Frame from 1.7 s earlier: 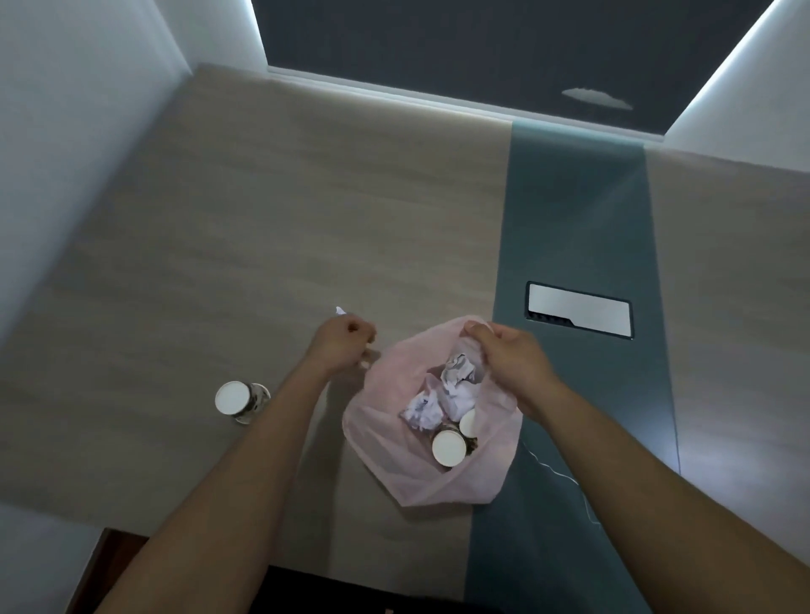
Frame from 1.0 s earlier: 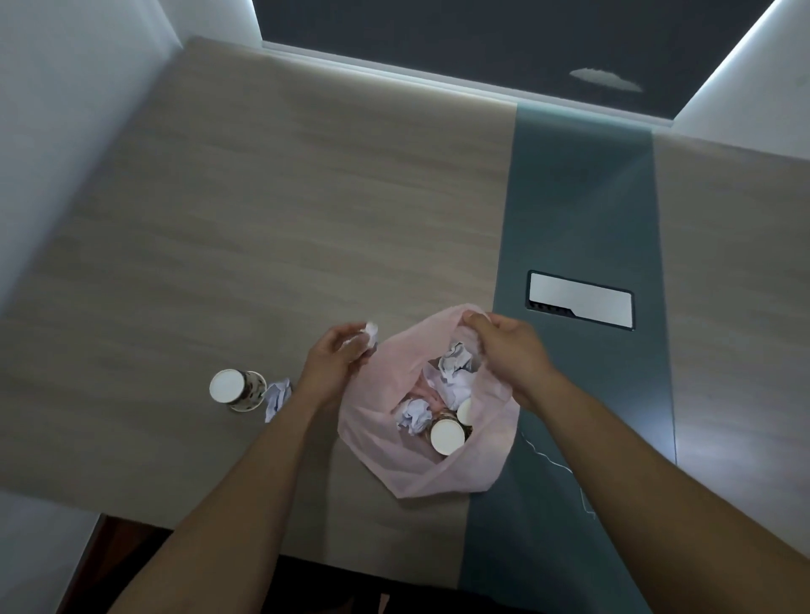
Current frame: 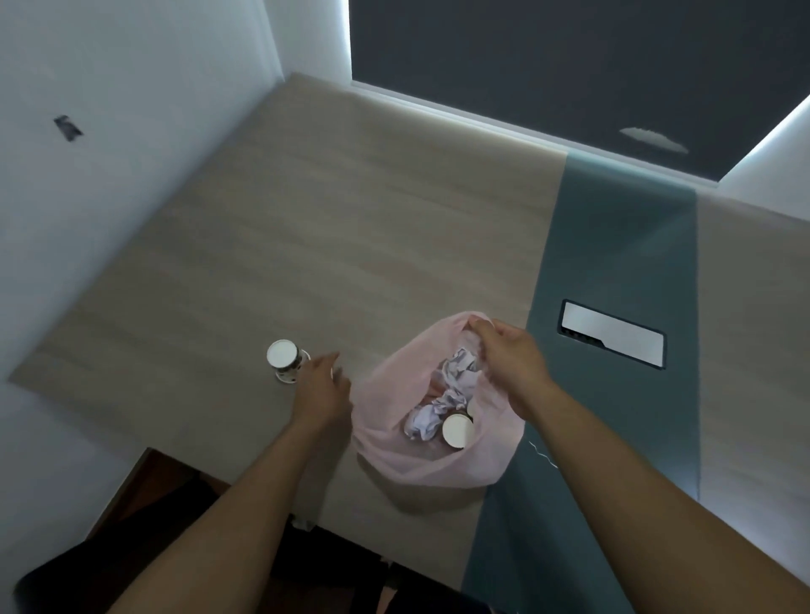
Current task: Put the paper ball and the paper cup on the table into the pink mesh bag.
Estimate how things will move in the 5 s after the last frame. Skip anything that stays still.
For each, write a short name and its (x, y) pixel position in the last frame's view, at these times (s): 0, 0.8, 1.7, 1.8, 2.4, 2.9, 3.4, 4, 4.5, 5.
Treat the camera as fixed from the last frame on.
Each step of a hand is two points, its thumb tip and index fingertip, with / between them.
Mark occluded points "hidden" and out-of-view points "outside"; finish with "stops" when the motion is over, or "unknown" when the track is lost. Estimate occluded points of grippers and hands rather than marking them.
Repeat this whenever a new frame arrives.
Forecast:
pink mesh bag: (438, 405) (446, 420) (427, 407) (427, 406) (428, 407) (436, 406) (439, 399) (413, 364) stops
crumpled white paper ball: (334, 372) (389, 392) (408, 404) (407, 405) (409, 404) hidden hidden hidden hidden hidden
patterned paper cup: (287, 360) (287, 360) (287, 360) (297, 357) (361, 338) (443, 387) (444, 396) (395, 353) (400, 363) (400, 363)
left hand: (341, 376)/(335, 361) (375, 382)/(379, 372) (332, 347)/(336, 348) (311, 352)/(306, 331) (337, 338)/(340, 336) (429, 392)/(416, 380) (373, 381)/(361, 402) (325, 336)/(317, 332) (274, 430)/(253, 398) outside/(201, 612)
right hand: (474, 322)/(467, 344) (458, 334)/(450, 351) (458, 328)/(451, 347) (459, 328)/(450, 348) (463, 328)/(451, 346) (470, 320)/(457, 333) (494, 320)/(478, 335) (509, 328)/(495, 329) (518, 415)/(509, 415) outside

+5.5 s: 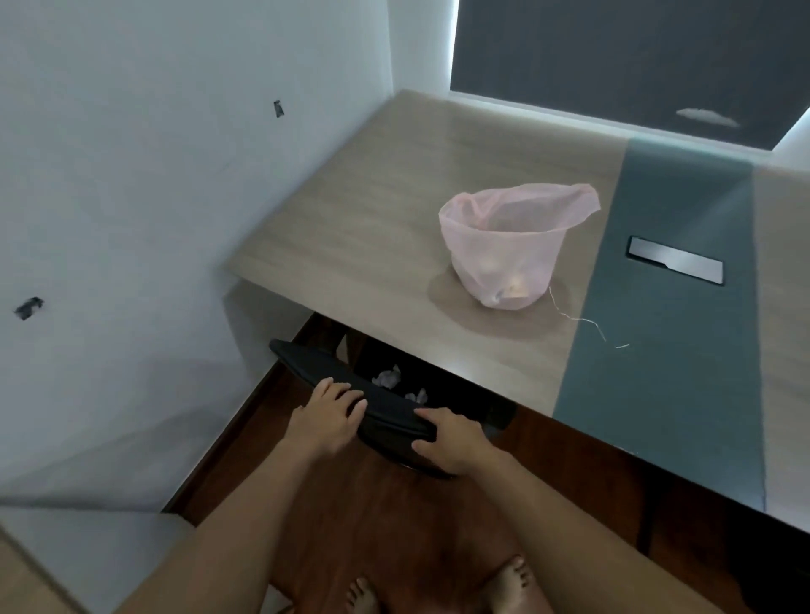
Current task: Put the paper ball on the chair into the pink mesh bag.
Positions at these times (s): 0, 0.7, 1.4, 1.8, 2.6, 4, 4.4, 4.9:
pink mesh bag: (513, 242) (513, 242) (513, 242) (513, 242) (513, 242) (407, 301) (381, 370) (403, 383)
patterned paper cup: hidden hidden hidden hidden hidden (411, 295) (381, 364) (399, 378)
black office chair: (377, 408) (383, 423) (371, 479) (361, 496) (362, 506) stops
left hand: (362, 399)/(360, 393) (347, 417)/(351, 414) (297, 550)/(305, 539) (295, 575)/(300, 589) (390, 301)/(405, 310) (329, 330)/(342, 328) (297, 396)/(315, 391) (354, 415)/(377, 439)
right hand: (411, 438)/(416, 406) (430, 449)/(410, 423) outside/(370, 560) outside/(367, 595) (509, 248)/(509, 264) (424, 226)/(443, 246) (387, 278)/(403, 303) (411, 312)/(416, 317)

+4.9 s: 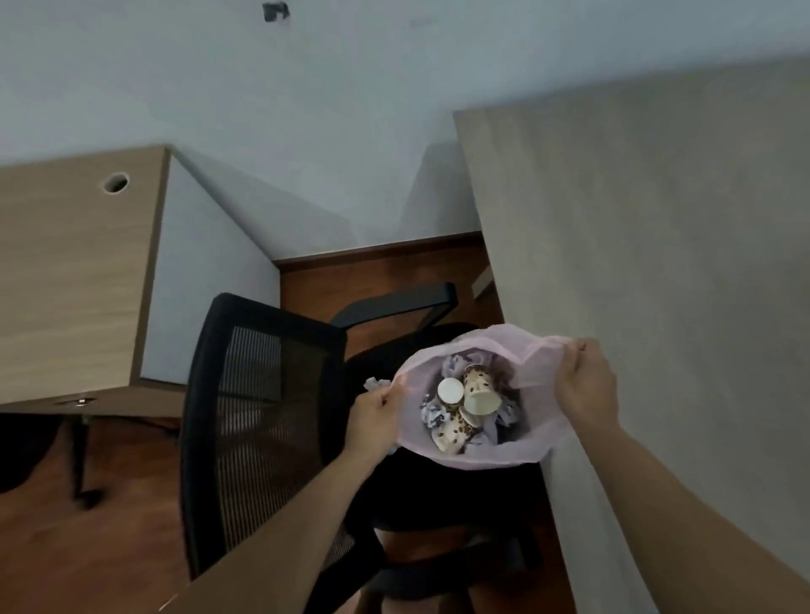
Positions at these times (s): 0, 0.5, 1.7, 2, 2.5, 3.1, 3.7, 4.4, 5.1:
crumpled white paper ball: (376, 385) (376, 385) (391, 381) (405, 326) (455, 378) (451, 380) (455, 377) hidden hidden
crumpled white paper ball: (379, 441) (379, 441) (379, 441) (379, 441) (379, 441) (390, 441) (386, 334) (460, 378) (440, 380)
left hand: (401, 377)/(396, 420) (406, 405)/(413, 438) (386, 382)/(382, 376) (394, 338)/(396, 326) (448, 385)/(445, 366) (389, 461)/(384, 434) (387, 333)/(386, 327) (434, 362)/(406, 346) (400, 355)/(394, 394)
right hand: (573, 347)/(571, 356) (540, 340)/(552, 329) (533, 333)/(558, 305) (533, 333)/(560, 307) (534, 334)/(560, 307) (534, 334)/(560, 307) (535, 335)/(561, 307) (536, 335)/(550, 340) (530, 332)/(529, 351)

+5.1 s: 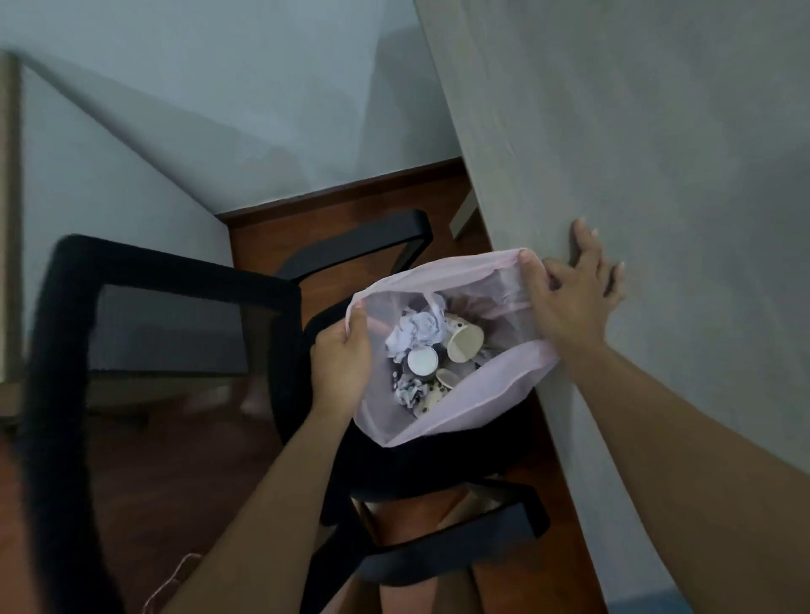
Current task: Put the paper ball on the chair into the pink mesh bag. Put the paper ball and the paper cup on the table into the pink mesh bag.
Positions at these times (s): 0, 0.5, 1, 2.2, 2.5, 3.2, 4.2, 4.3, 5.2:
pink mesh bag: (445, 348) (426, 388) (669, 351) outside stops
patterned paper cup: (461, 338) (441, 363) (670, 343) (799, 227) stops
black office chair: (291, 411) (291, 411) (291, 411) (291, 411) (291, 411) (310, 421) (431, 363) (447, 357) (461, 330)
left hand: (358, 304)/(356, 356) (255, 255)/(245, 360) outside/(678, 43) (369, 282)/(417, 227) (123, 380)/(190, 364) (63, 479)/(117, 443) (376, 330)/(358, 310) (406, 321)/(384, 300) (466, 268)/(442, 240)
right hand: (528, 257)/(527, 282) (626, 302)/(627, 399) unknown

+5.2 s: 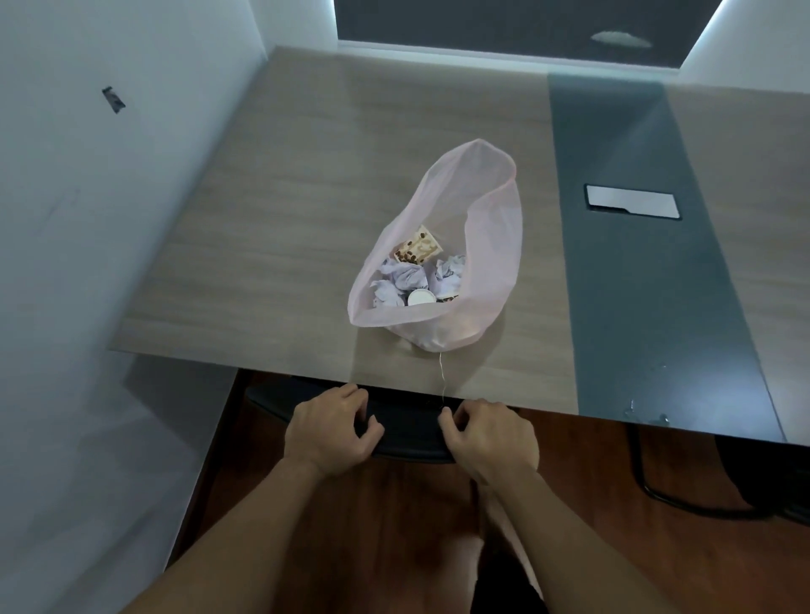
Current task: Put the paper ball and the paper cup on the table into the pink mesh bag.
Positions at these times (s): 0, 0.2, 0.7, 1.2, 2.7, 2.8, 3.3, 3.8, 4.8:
pink mesh bag: (443, 253) (443, 253) (443, 253) (457, 253) outside outside hidden hidden hidden
patterned paper cup: (418, 247) (418, 247) (418, 247) (423, 245) outside outside hidden hidden outside
black office chair: (395, 424) (395, 421) (395, 444) (395, 444) (395, 444) (395, 444) hidden hidden hidden
left hand: (376, 418)/(355, 425) (375, 416)/(354, 424) (303, 262)/(331, 286) (406, 231)/(402, 242) unknown
right hand: (447, 406)/(465, 432) (443, 405)/(462, 429) (524, 222)/(519, 269) (462, 240)/(475, 260) unknown

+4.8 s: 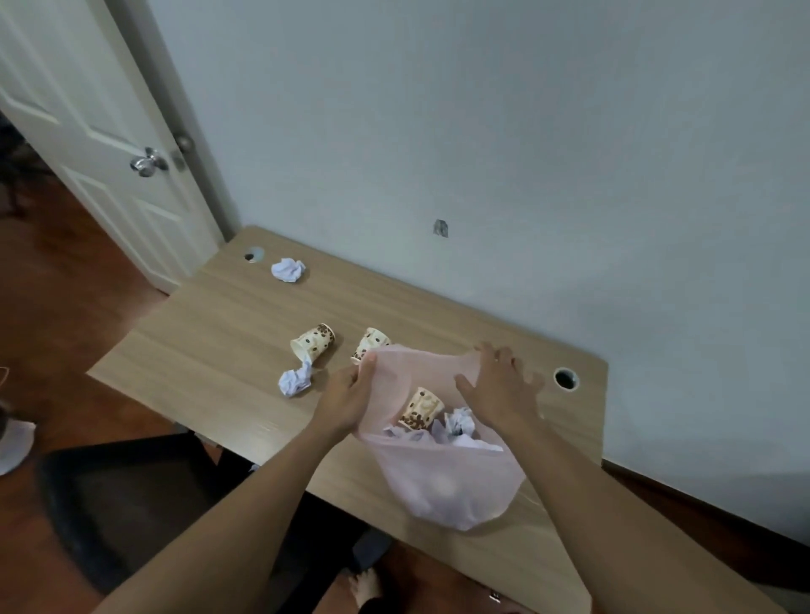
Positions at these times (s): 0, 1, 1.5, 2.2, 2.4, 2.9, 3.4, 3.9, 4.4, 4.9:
pink mesh bag: (440, 433) (413, 427) (412, 427) (431, 432) (428, 424) (427, 421) (420, 420) (409, 410) (391, 396) (386, 397)
patterned paper cup: (420, 409) (412, 392) (414, 393) (420, 388) (421, 387) (422, 386) (421, 387) (408, 374) (396, 362) (397, 361)
crumpled white paper ball: (296, 379) (307, 375) (340, 330) (428, 406) (446, 404) (448, 401) (448, 402) (427, 394) (415, 383) (412, 380)
patterned paper cup: (372, 343) (372, 343) (372, 343) (372, 343) (372, 343) (377, 343) (377, 319) (397, 408) (374, 393) (375, 399)
left hand: (371, 352)/(375, 388) (313, 391)/(302, 376) (340, 330)/(343, 334) (431, 417)/(420, 392) (428, 368)/(415, 387) (375, 343)/(381, 324) (369, 317)/(362, 321) (379, 400)/(373, 402) (353, 350)/(346, 354) (318, 338)/(320, 341)
right hand: (460, 375)/(478, 349) (454, 352)/(463, 374) (457, 347)/(460, 374) (470, 342)/(463, 360) (471, 341)/(475, 364) (472, 342)/(475, 365) (460, 341)/(461, 363) (431, 323)/(424, 336) (418, 322)/(413, 336) (419, 330)/(421, 352)

